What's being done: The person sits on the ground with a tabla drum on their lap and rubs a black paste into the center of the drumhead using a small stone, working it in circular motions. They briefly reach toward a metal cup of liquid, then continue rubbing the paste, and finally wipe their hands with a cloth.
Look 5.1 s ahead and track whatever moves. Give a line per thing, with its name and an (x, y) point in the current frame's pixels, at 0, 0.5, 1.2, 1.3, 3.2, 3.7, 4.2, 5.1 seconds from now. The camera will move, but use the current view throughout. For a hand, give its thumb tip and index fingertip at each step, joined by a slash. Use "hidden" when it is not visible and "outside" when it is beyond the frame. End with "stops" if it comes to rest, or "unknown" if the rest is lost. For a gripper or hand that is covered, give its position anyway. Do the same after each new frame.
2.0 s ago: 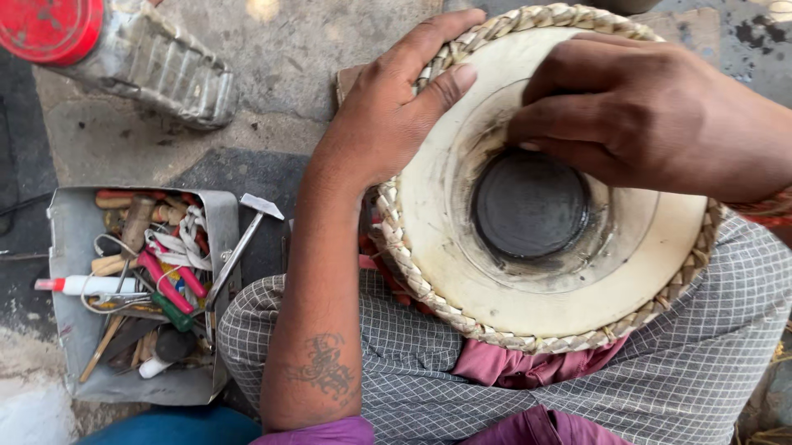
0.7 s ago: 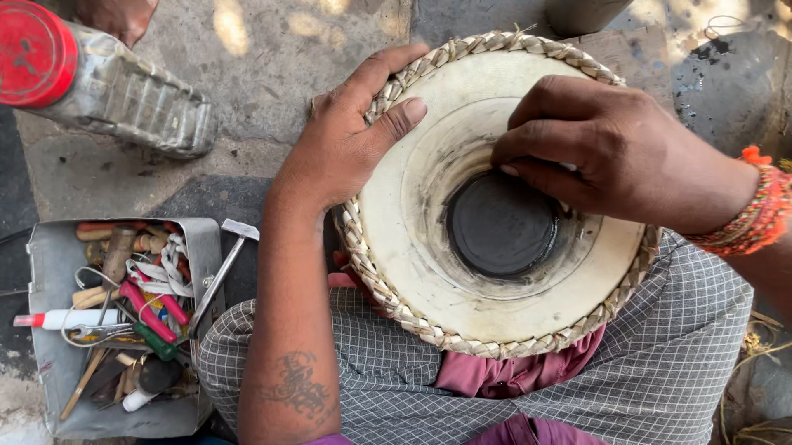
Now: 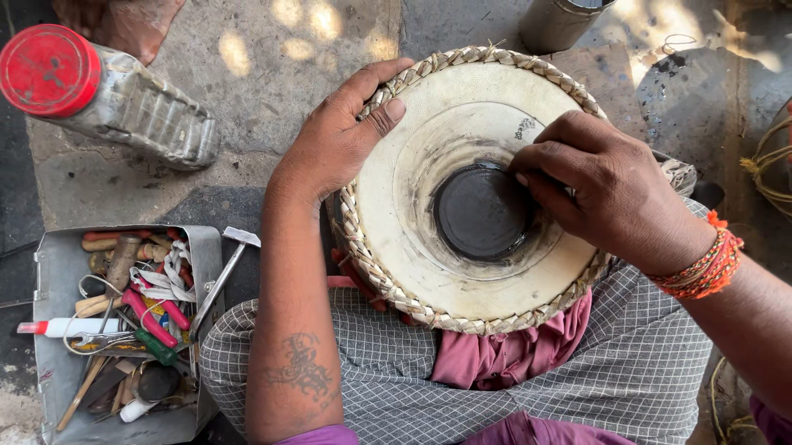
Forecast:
tabla drum with cream head and black center: (478, 192) (480, 189) (468, 194) (466, 194) (442, 171) (457, 160) (476, 149) (481, 194)
left hand: (410, 107)/(408, 61) (404, 92)/(401, 68) (379, 94)/(357, 100) (383, 86)/(357, 79) (434, 77)/(431, 50) (379, 61)/(365, 64) (340, 108)/(314, 108) (399, 113)/(386, 71)
right hand: (527, 186)/(516, 163) (536, 192)/(531, 177) (537, 170)/(543, 156) (531, 169)/(532, 151) unknown

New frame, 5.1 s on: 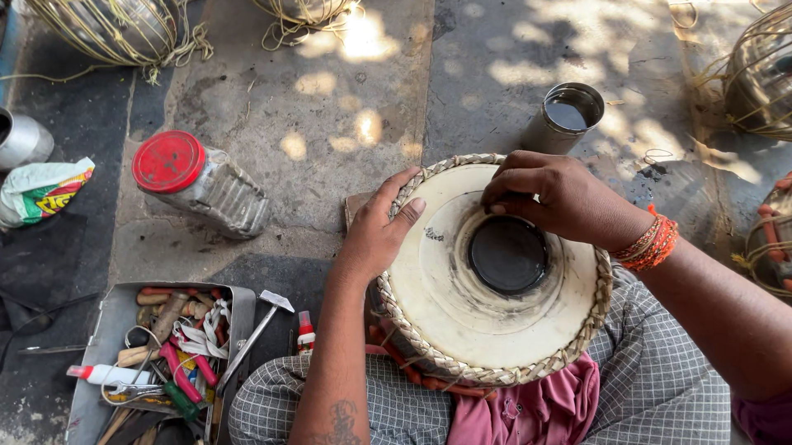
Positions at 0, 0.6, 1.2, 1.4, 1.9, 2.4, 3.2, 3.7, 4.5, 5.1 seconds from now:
small dark rubbing stone: hidden hidden (554, 216) (562, 227) (559, 245) (532, 206) (558, 237) (522, 207) (554, 243) (519, 215)
left hand: (423, 201)/(413, 169) (418, 199)/(409, 169) (418, 195)/(409, 168) (411, 190)/(406, 170) (383, 195)/(368, 204) (415, 194)/(414, 167) (403, 190)/(393, 181) (422, 196)/(421, 171) (400, 191)/(387, 192) (421, 193)/(421, 173)
right hand: (498, 211)/(488, 200) (504, 217)/(491, 204) (532, 223)/(525, 210) (542, 234)/(538, 220) (541, 250)/(542, 236) (513, 211)/(508, 199) (537, 241)/(541, 227) (505, 212)/(500, 199) (532, 241)/(536, 230) (503, 219)/(497, 205)

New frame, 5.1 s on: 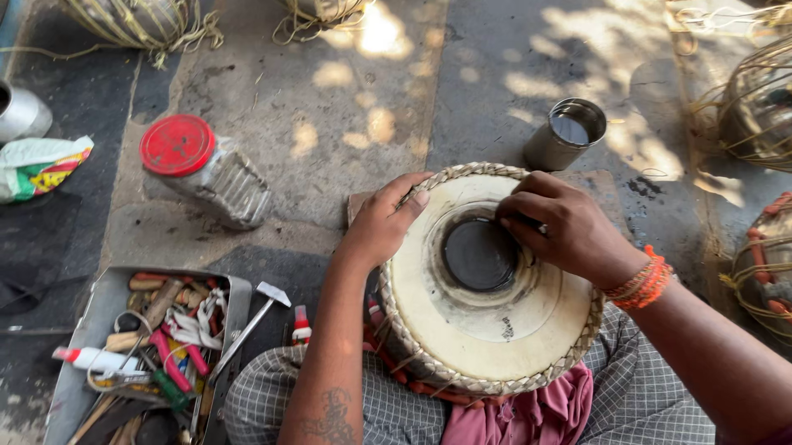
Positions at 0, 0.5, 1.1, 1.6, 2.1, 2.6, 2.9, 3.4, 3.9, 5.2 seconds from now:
small dark rubbing stone: (522, 222) (535, 279) (515, 217) (534, 270) (540, 228) (527, 246) (539, 313) (529, 242) (535, 278) (537, 259)
right hand: (507, 226)/(502, 212) (521, 275)/(520, 262) (499, 222)/(495, 210) (518, 271)/(517, 259) (517, 230)/(517, 218) (512, 250)/(508, 235) (519, 301)/(521, 288) (512, 245)/(508, 231) (519, 276)/(517, 261) (519, 262)/(514, 246)

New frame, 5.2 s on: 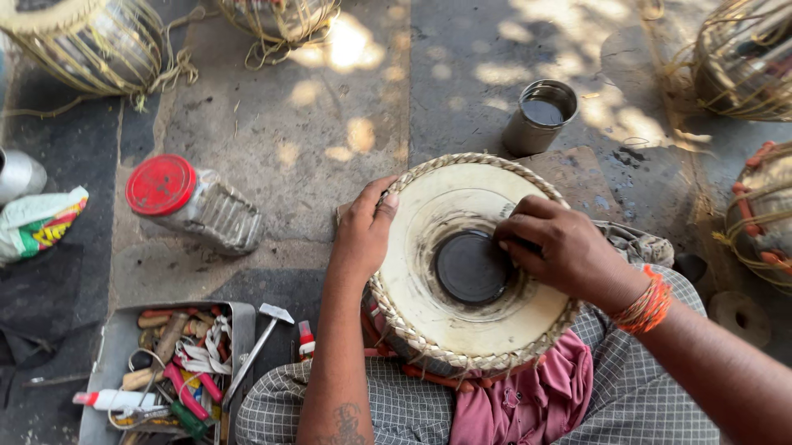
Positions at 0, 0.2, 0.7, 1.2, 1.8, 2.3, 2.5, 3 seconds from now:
tabla drum with cream head and black center: (474, 266) (471, 268) (450, 258) (441, 253) (472, 260) (520, 290) stops
small dark rubbing stone: (522, 245) (537, 235) (563, 220) (574, 227) (592, 240) stops
stained grey cloth: (636, 244) (636, 244) (636, 244) (606, 239) (739, 248) (704, 362) (735, 414) outside
left hand: (395, 196)/(393, 178) (381, 195)/(379, 178) (345, 218)/(336, 205) (340, 207)/(331, 193) (380, 228)/(369, 204) (611, 372)/(602, 345) (576, 387)/(573, 357) outside/(548, 416)
right hand: (506, 250)/(499, 234) (504, 273)/(501, 259) (537, 216)/(542, 203) (609, 231)/(606, 223) (737, 205)/(741, 206) (686, 341)/(677, 315) (728, 373)/(709, 326) (656, 369)/(644, 292)

